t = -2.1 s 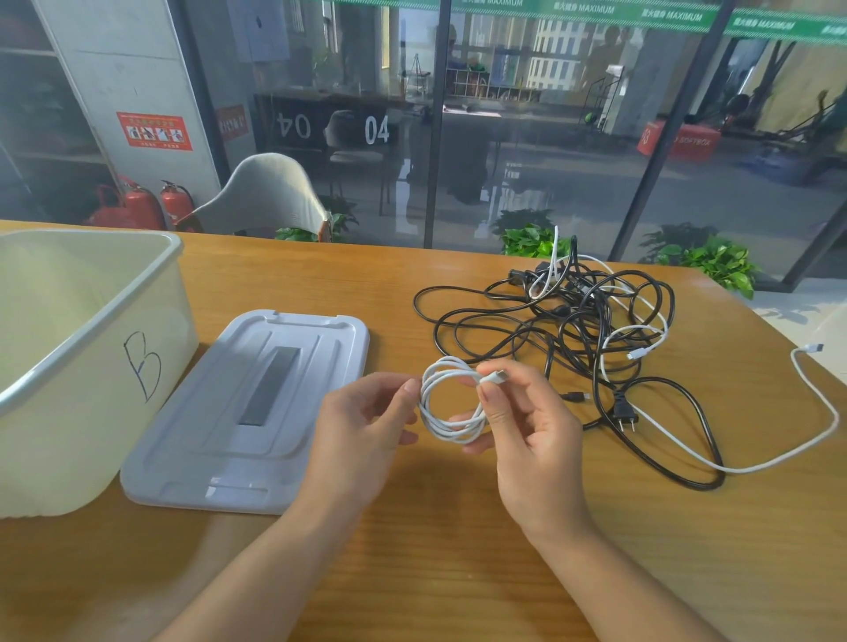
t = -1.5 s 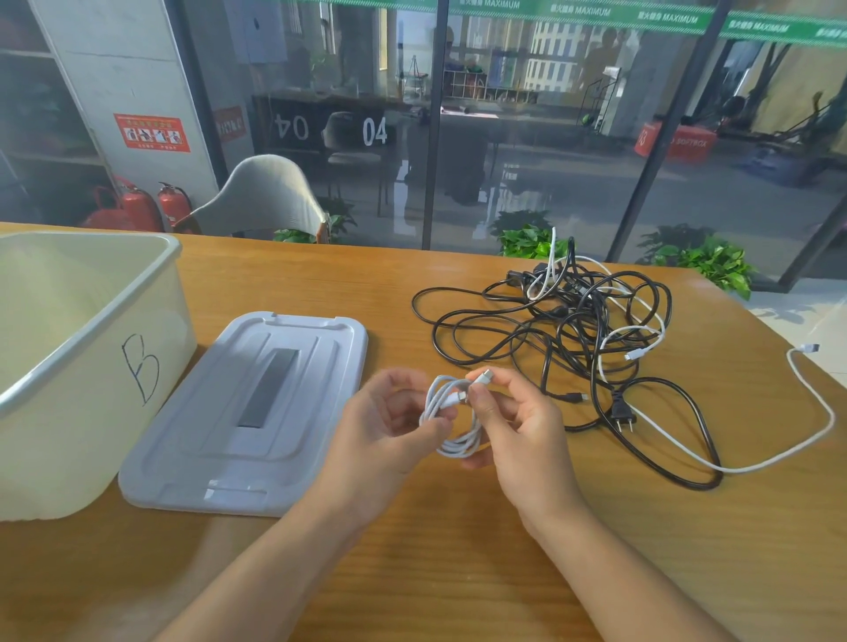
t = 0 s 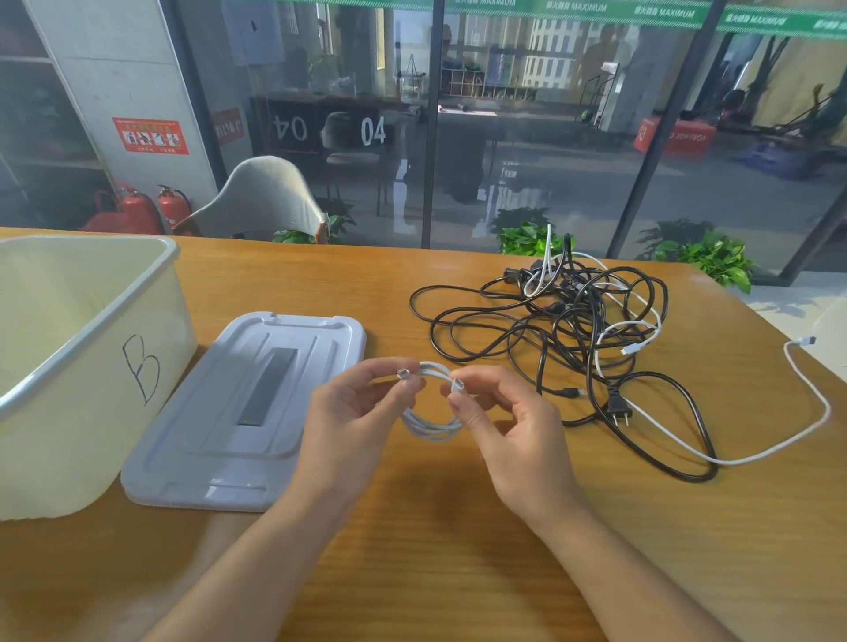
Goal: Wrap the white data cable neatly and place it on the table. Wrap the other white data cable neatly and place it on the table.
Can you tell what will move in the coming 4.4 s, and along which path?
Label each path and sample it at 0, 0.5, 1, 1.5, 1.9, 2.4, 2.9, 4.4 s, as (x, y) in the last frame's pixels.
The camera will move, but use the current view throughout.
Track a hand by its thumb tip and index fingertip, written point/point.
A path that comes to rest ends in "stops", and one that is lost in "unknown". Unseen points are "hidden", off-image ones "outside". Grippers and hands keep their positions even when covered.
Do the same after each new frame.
white data cable: (431, 401) (439, 400) (440, 422) (425, 405) (415, 406) (410, 372) (405, 354) (407, 355)
white data cable: (711, 459) (711, 459) (711, 459) (711, 459) (711, 459) (711, 459) (711, 459) (683, 491)
left hand: (419, 376)/(417, 361) (404, 366)/(422, 364) (433, 396)/(419, 396) (417, 405)/(414, 382) (424, 441)/(405, 365) (407, 392)/(394, 334) (405, 377)/(389, 320) (529, 465)/(560, 414)
right hand: (455, 390)/(452, 378) (471, 374)/(457, 371) (456, 392)/(456, 390) (450, 413)/(456, 383) (438, 433)/(441, 380) (420, 393)/(424, 348) (419, 375)/(421, 333) (554, 474)/(568, 473)

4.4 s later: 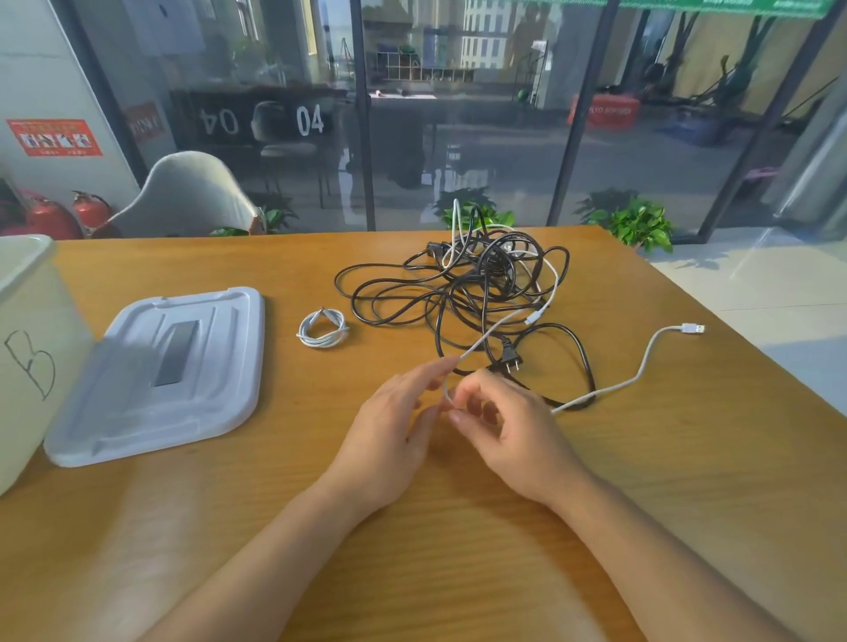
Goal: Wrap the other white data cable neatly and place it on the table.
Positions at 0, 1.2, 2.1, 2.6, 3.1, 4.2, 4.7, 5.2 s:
white data cable: (556, 409) (482, 359) (448, 400) (413, 424) (498, 404) (446, 450) (407, 409) (340, 392)
left hand: (433, 408)/(454, 360) (450, 345)/(466, 337) (400, 399)/(411, 384) (337, 397)/(347, 389) (492, 388)/(503, 364) (421, 435)/(424, 404) (339, 441)/(346, 353) (302, 331)/(334, 337)
right hand: (452, 412)/(460, 408) (507, 362)/(472, 329) (478, 367)/(488, 319) (473, 370)/(471, 356) (464, 375)/(470, 361) (468, 342)/(473, 334) (392, 334)/(380, 331) (342, 393)/(338, 391)

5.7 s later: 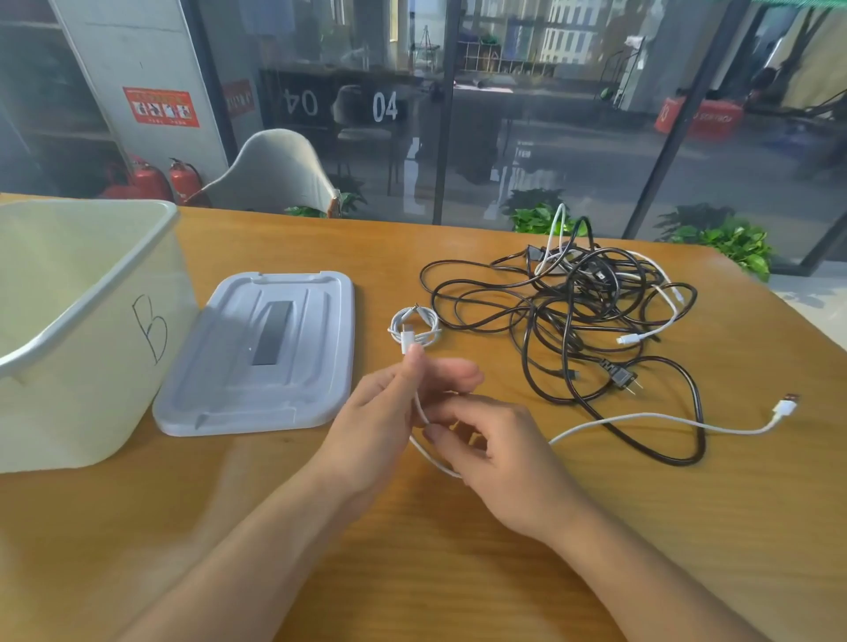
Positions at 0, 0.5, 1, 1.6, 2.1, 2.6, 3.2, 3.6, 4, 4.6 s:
white data cable: (426, 430) (456, 416) (502, 366) (499, 387) (432, 422) (416, 403) (473, 385) (435, 391) (427, 393) (425, 418)
left hand: (412, 341)/(466, 366) (397, 332)/(447, 375) (461, 388)/(490, 427) (440, 374)/(484, 392) (384, 335)/(441, 348) (411, 334)/(469, 384) (459, 385)/(498, 423) (417, 355)/(461, 358) (421, 350)/(472, 360) (447, 368)/(482, 440)
right hand: (431, 426)/(417, 428) (467, 422)/(470, 451) (472, 381)/(479, 426) (455, 417)/(442, 433) (432, 428)/(454, 461) (435, 445)/(456, 481) (483, 373)/(501, 398) (466, 410)/(468, 442) (435, 420)/(433, 446) (454, 441)/(478, 474)

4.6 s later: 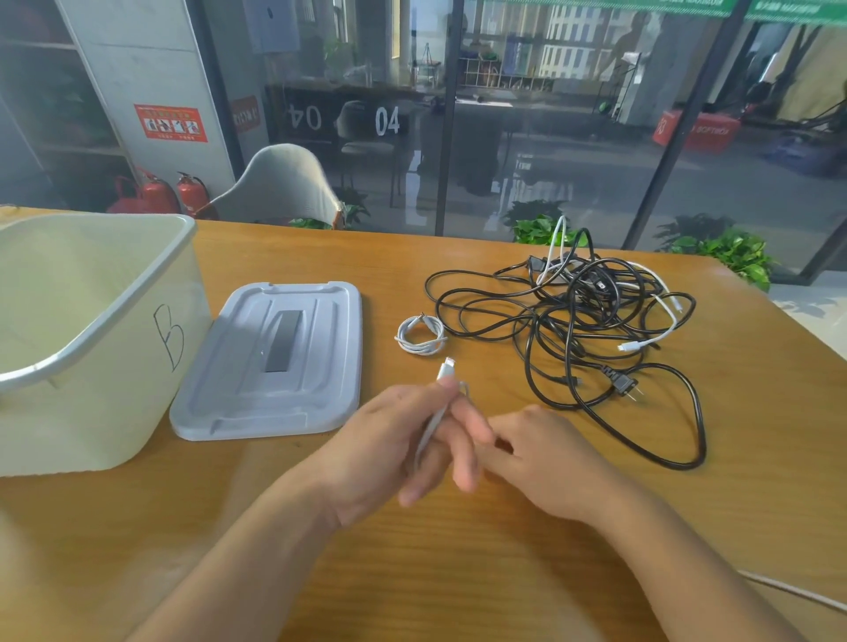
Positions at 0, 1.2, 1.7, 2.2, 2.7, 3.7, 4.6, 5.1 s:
white data cable: (434, 421) (428, 403) (485, 419) (429, 389) (429, 395) (436, 415) (460, 391) (446, 382)
left hand: (456, 372)/(490, 441) (438, 354)/(492, 363) (486, 417)/(515, 467) (428, 371)/(443, 435) (428, 353)/(460, 391) (436, 388)/(408, 425) (430, 359)/(457, 359) (415, 348)/(437, 368)
right hand: (462, 443)/(485, 476) (421, 455)/(439, 506) (491, 411)/(520, 425) (474, 425)/(449, 417) (433, 453)/(435, 500) (466, 396)/(459, 406) (487, 380)/(479, 380) (478, 380)/(467, 363)

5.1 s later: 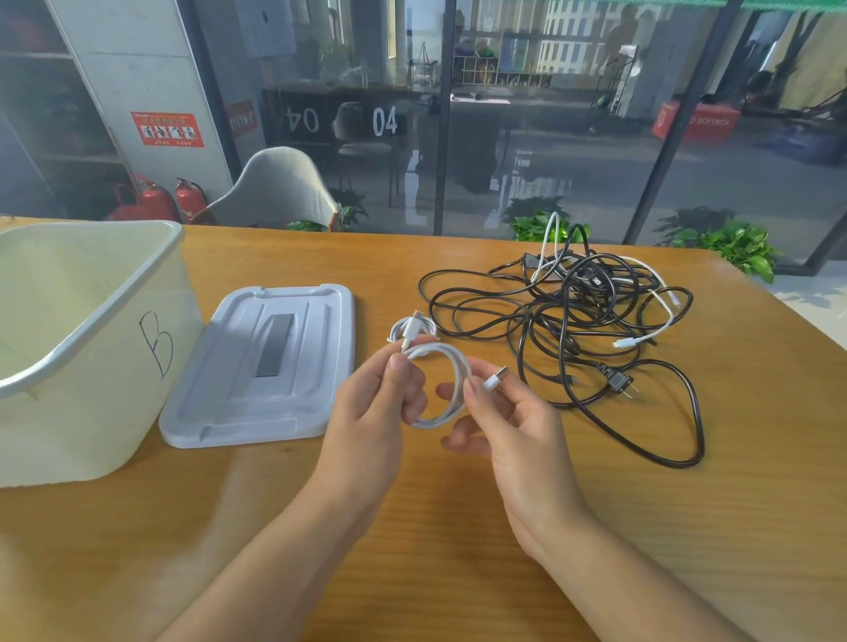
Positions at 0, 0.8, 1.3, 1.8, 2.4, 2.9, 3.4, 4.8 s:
white data cable: (434, 384) (435, 402) (449, 403) (448, 389) (444, 392) (432, 406) (463, 394) (472, 402)
left hand: (401, 351)/(425, 369) (409, 354)/(441, 353) (418, 367)/(451, 363) (419, 362)/(447, 362) (425, 355)/(439, 369) (420, 362)/(441, 387) (409, 371)/(442, 366) (440, 403)/(450, 364)
right hand: (467, 381)/(456, 364) (438, 417)/(416, 405) (443, 393)/(436, 411) (469, 383)/(481, 384) (475, 376)/(497, 384) (463, 379)/(433, 374) (487, 371)/(476, 368) (491, 372)/(470, 374)

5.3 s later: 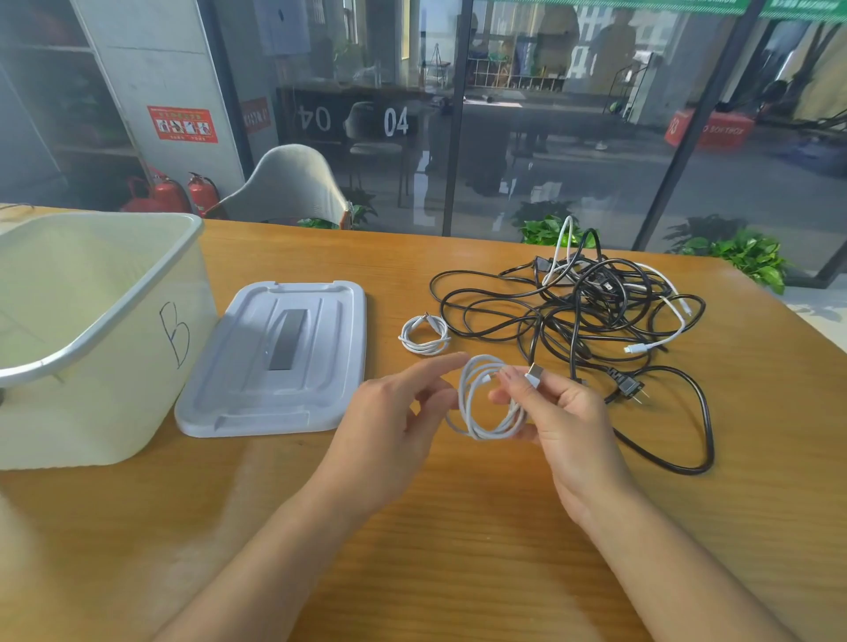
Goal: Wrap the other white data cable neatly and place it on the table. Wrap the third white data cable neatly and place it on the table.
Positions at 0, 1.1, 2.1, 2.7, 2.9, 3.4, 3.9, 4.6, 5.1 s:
white data cable: (490, 397) (473, 406) (450, 385) (426, 373) (419, 357) stops
white data cable: (664, 281) (664, 281) (664, 281) (664, 281) (664, 281) (664, 281) (664, 281) (681, 293) (684, 295)
left hand: (454, 392)/(467, 358) (459, 402)/(455, 374) (436, 391)/(436, 354) (433, 396)/(404, 350) (425, 375)/(389, 338) (418, 373)/(384, 326) (522, 404)/(492, 347) (612, 380)/(597, 322) (618, 396)/(591, 334)
right hand: (509, 365)/(494, 369) (503, 375)/(483, 352) (478, 397)/(479, 371) (437, 395)/(455, 339) (438, 376)/(452, 331) (437, 379)/(452, 329) (552, 430)/(541, 382) (659, 377)/(638, 344) (661, 373)/(650, 349)

